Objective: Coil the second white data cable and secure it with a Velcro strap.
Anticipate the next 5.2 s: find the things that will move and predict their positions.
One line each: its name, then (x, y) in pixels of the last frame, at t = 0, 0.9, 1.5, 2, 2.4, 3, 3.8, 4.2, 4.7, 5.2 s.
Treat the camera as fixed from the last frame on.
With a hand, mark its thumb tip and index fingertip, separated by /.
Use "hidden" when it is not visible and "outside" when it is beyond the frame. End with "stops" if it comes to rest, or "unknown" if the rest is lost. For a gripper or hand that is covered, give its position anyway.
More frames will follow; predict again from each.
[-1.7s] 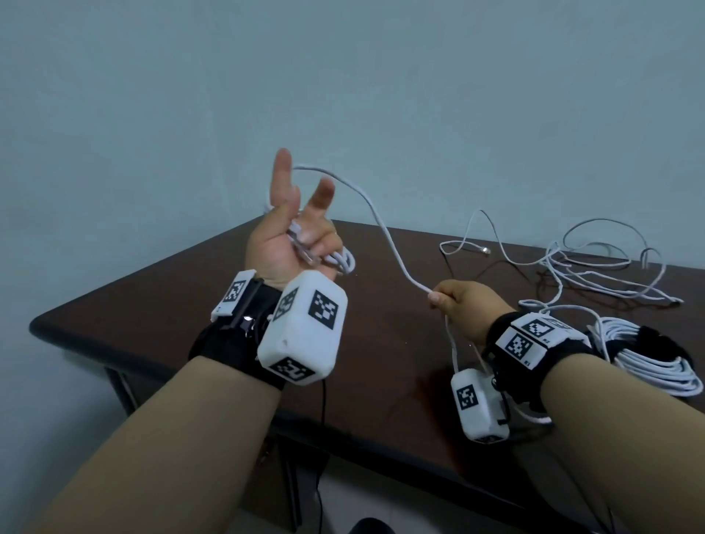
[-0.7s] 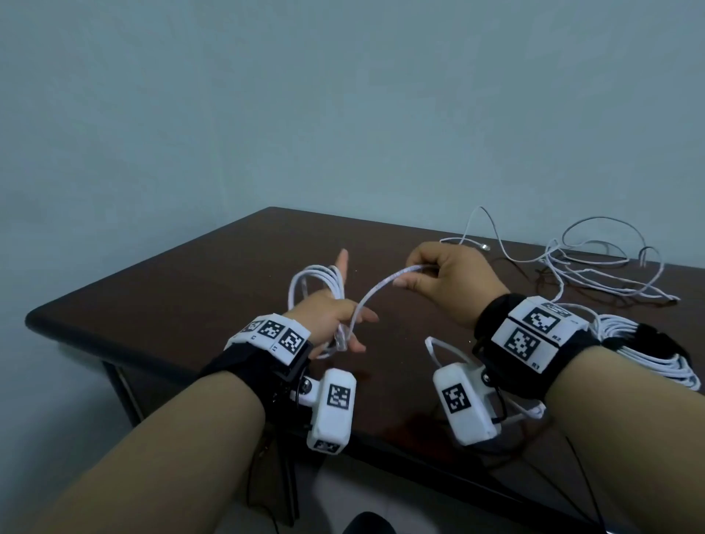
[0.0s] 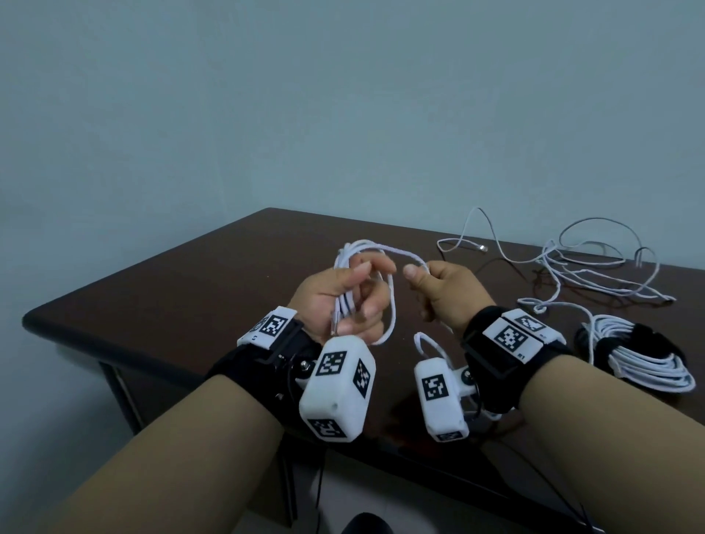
long white data cable: (358, 281) (287, 262) (349, 300) (332, 281) (348, 289) (325, 263) (354, 278) (377, 301) (367, 292) (331, 270)
left hand: (385, 265)/(413, 263) (333, 271)/(328, 259) (394, 297)/(390, 291) (354, 293)/(366, 295) (373, 279)/(381, 278) (338, 241)/(312, 191) (381, 296)/(369, 231) (414, 312)/(440, 300) (385, 267)/(414, 254) (353, 250)/(331, 201)
right hand: (399, 267)/(413, 288) (405, 327)/(396, 342) (385, 293)/(404, 288) (406, 307)/(413, 302) (420, 272)/(436, 280) (411, 290)/(414, 307) (413, 267)/(417, 271) (414, 252)/(426, 261) (420, 266)/(427, 291) (435, 328)/(429, 331)

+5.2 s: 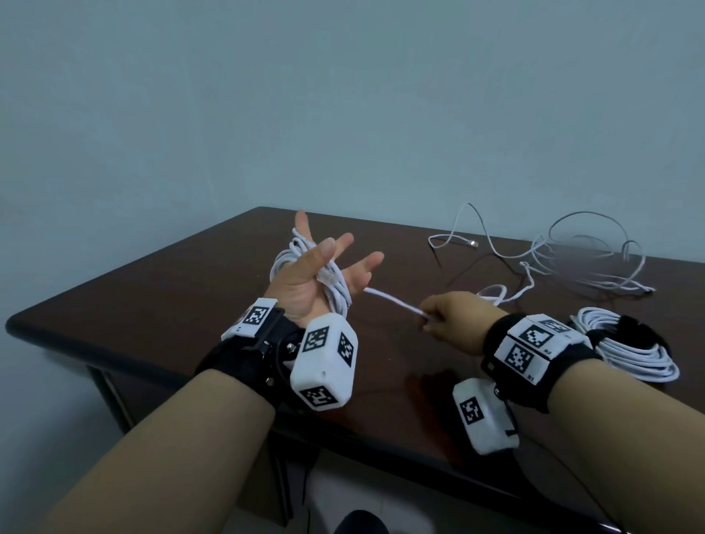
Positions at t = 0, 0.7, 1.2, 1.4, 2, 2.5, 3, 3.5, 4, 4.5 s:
long white data cable: (317, 268) (345, 285) (363, 276) (359, 270) (332, 265) (358, 286) (362, 294) (387, 295) (341, 262) (340, 281)
left hand: (335, 247)/(317, 199) (397, 330)/(408, 285) (377, 284)/(417, 273) (375, 260)/(407, 229) (374, 254)/(342, 214) (403, 317)/(388, 253) (396, 317)/(415, 302) (405, 319)/(430, 316) (382, 266)/(376, 211) (390, 302)/(387, 260)
right hand: (424, 324)/(418, 327) (385, 322)/(402, 301) (409, 287)/(407, 266) (410, 293)/(400, 290) (411, 311)/(403, 315) (402, 315)/(404, 294) (432, 282)/(444, 297) (414, 262)/(435, 286) (404, 334)/(403, 330) (410, 315)/(401, 314)

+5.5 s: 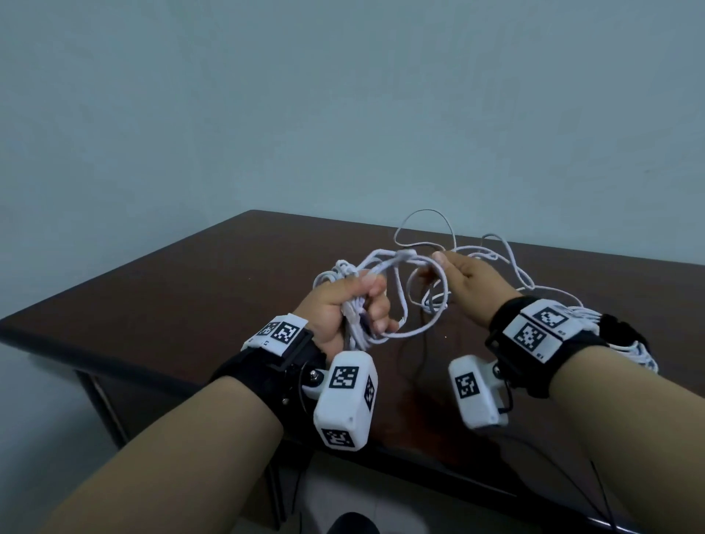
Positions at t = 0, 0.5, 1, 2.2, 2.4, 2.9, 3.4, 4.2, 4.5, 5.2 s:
long white data cable: (369, 288) (345, 267) (350, 271) (337, 281) (325, 274) (301, 268) (322, 278) (337, 298) (356, 288) (369, 280)
left hand: (386, 281)/(377, 297) (360, 254)/(376, 234) (367, 284)/(380, 235) (335, 289)/(325, 291) (318, 277)/(329, 271) (322, 256)/(324, 261) (349, 298)/(353, 247) (353, 318)/(367, 314) (359, 303)/(364, 300) (362, 295)/(372, 290)
right hand: (430, 255)/(420, 280) (415, 287)/(406, 285) (452, 283)/(464, 240) (459, 262)/(471, 276) (444, 290)/(435, 280) (392, 322)/(397, 318) (357, 318)/(383, 324) (416, 272)/(419, 269) (395, 258)/(402, 280) (375, 304)/(354, 281)

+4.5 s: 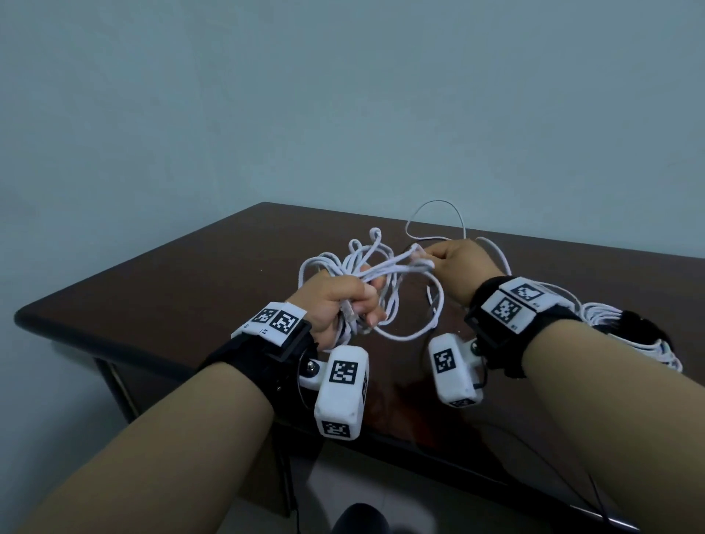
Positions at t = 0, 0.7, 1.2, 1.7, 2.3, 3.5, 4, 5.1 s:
long white data cable: (369, 281) (384, 272) (388, 264) (391, 275) (378, 271) (353, 263) (375, 280) (306, 259)
left hand: (372, 296)/(378, 293) (377, 287)/(387, 283) (383, 280)/(384, 275) (380, 279)/(385, 269) (367, 272)/(367, 262) (389, 256)/(381, 269) (375, 287)/(379, 283) (311, 243)/(329, 260)
right hand: (409, 251)/(415, 273) (388, 297)/(367, 274) (392, 270)/(372, 264) (399, 278)/(398, 282) (429, 220)/(442, 257) (378, 282)/(388, 279) (409, 268)/(418, 258) (399, 310)/(409, 316)

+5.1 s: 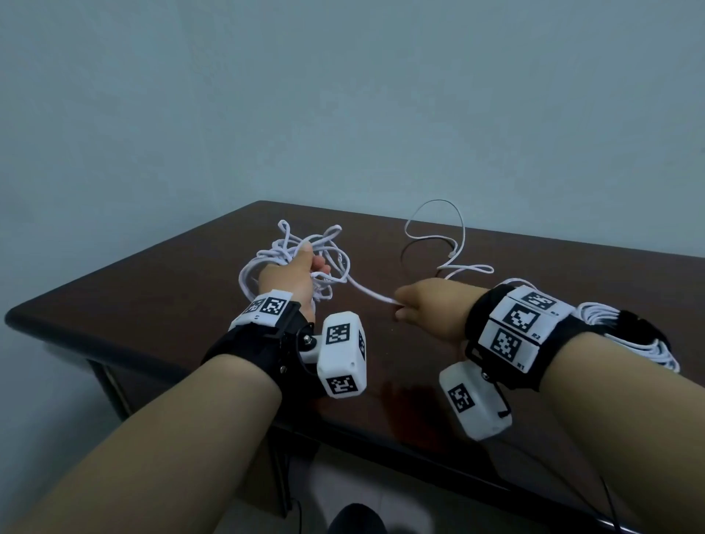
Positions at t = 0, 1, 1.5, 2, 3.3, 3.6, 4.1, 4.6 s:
long white data cable: (300, 259) (362, 283) (367, 255) (295, 240) (385, 276) (364, 253) (320, 233) (337, 228)
left hand: (306, 242)/(323, 260) (359, 278)/(362, 289) (363, 237)/(360, 247) (313, 226)/(334, 245) (377, 261)/(371, 272) (342, 230)/(343, 237) (307, 213)/(315, 236) (322, 207)/(331, 235)
right hand: (395, 310)/(405, 316) (420, 254)/(423, 257) (406, 288)/(406, 310) (386, 314)/(399, 316) (436, 252)/(440, 260) (415, 302)/(428, 301) (376, 348)/(401, 326) (342, 321)/(358, 304)

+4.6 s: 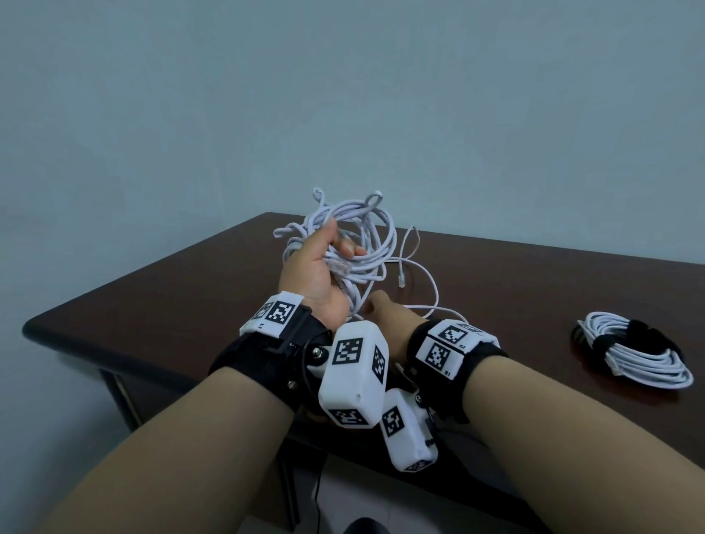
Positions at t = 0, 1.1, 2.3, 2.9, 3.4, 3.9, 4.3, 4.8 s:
long white data cable: (347, 240) (348, 279) (299, 276) (377, 302) (367, 268) (349, 254) (318, 252) (335, 261)
left hand: (333, 221)/(342, 248) (379, 276)/(376, 302) (334, 255)/(341, 285) (386, 299)/(367, 326) (343, 245)/(350, 264) (331, 230)/(337, 242) (322, 224)/(338, 271) (352, 237)/(373, 279)
right hand: (352, 332)/(367, 315) (358, 280)/(388, 287) (371, 324)/(372, 319) (399, 250)/(421, 267) (398, 290)/(405, 306) (414, 311)/(424, 318) (370, 333)/(395, 340) (355, 286)/(360, 296)

